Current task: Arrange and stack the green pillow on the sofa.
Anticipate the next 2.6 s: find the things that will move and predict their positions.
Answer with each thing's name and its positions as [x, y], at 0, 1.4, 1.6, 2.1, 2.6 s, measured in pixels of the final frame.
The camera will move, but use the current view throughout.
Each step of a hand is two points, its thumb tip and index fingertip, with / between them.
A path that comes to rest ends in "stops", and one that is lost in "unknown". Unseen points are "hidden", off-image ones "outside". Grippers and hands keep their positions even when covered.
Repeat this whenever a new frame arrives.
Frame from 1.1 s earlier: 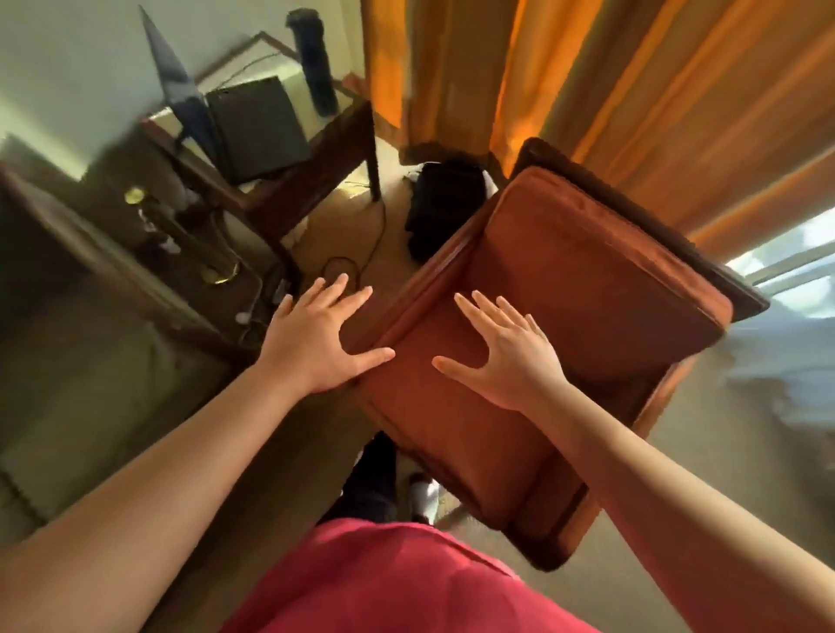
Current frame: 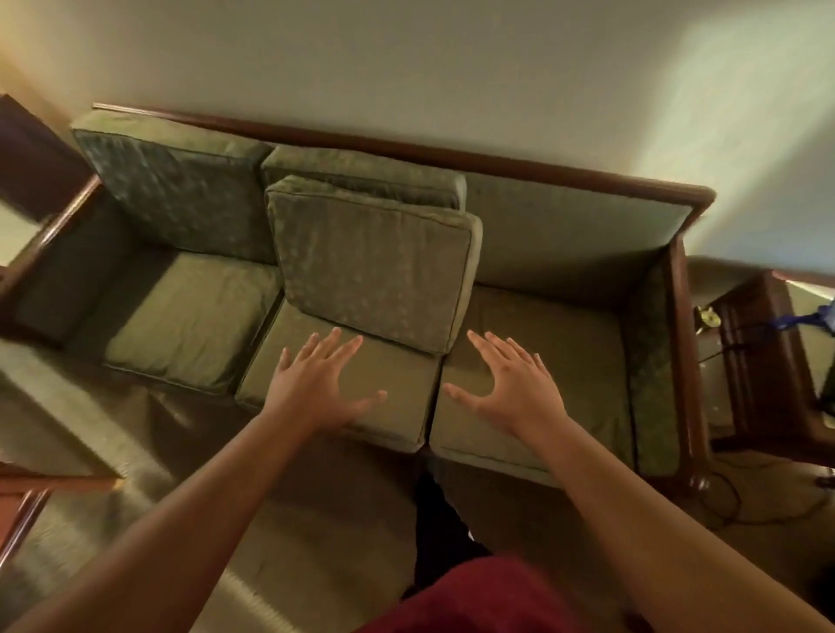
green patterned back cushion: [374, 265] [402, 223] [480, 223] [589, 204] [578, 206]
left hand: [385, 389]/[357, 327] [374, 241]/[376, 227] [450, 246]/[447, 230] [546, 229]/[542, 210] [522, 226]/[524, 186]
right hand: [446, 382]/[474, 326] [430, 278]/[438, 266] [499, 257]/[517, 263] [608, 242]/[621, 230] [607, 238]/[620, 194]

